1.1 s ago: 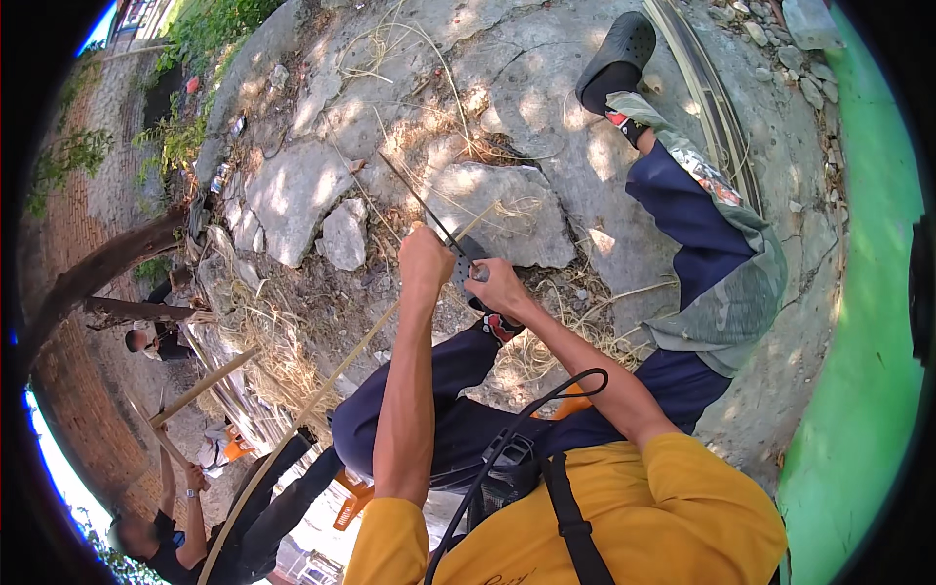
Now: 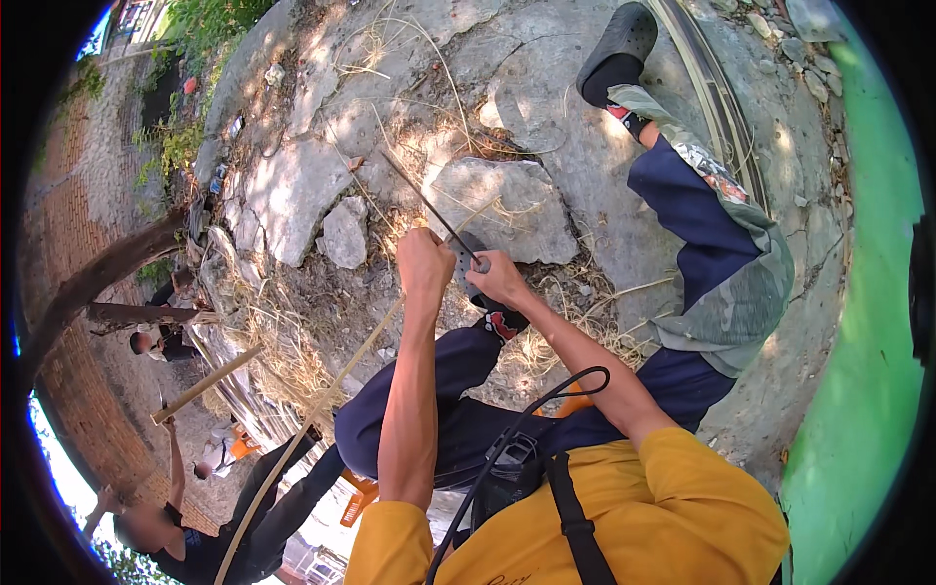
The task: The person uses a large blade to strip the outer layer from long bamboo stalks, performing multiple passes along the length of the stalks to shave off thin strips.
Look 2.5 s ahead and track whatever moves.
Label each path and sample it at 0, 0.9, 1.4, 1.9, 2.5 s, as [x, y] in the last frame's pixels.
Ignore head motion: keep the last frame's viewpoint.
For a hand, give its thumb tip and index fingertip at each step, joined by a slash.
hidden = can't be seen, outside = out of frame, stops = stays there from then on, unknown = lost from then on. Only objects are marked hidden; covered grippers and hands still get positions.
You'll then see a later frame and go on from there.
large long-bladed knife: [434, 212] [464, 197] [463, 192] [446, 200] [426, 206]
long thin bamboo strip: [322, 401] [296, 374] [290, 366] [281, 380] [303, 382]
left hand: [439, 243]/[438, 245] [443, 222]/[438, 222] [434, 215]/[435, 215] [439, 217]/[435, 219] [443, 239]/[440, 243]
right hand: [467, 268]/[478, 268] [483, 260]/[489, 262] [483, 250]/[489, 254] [465, 263]/[473, 268] [455, 272]/[461, 266]

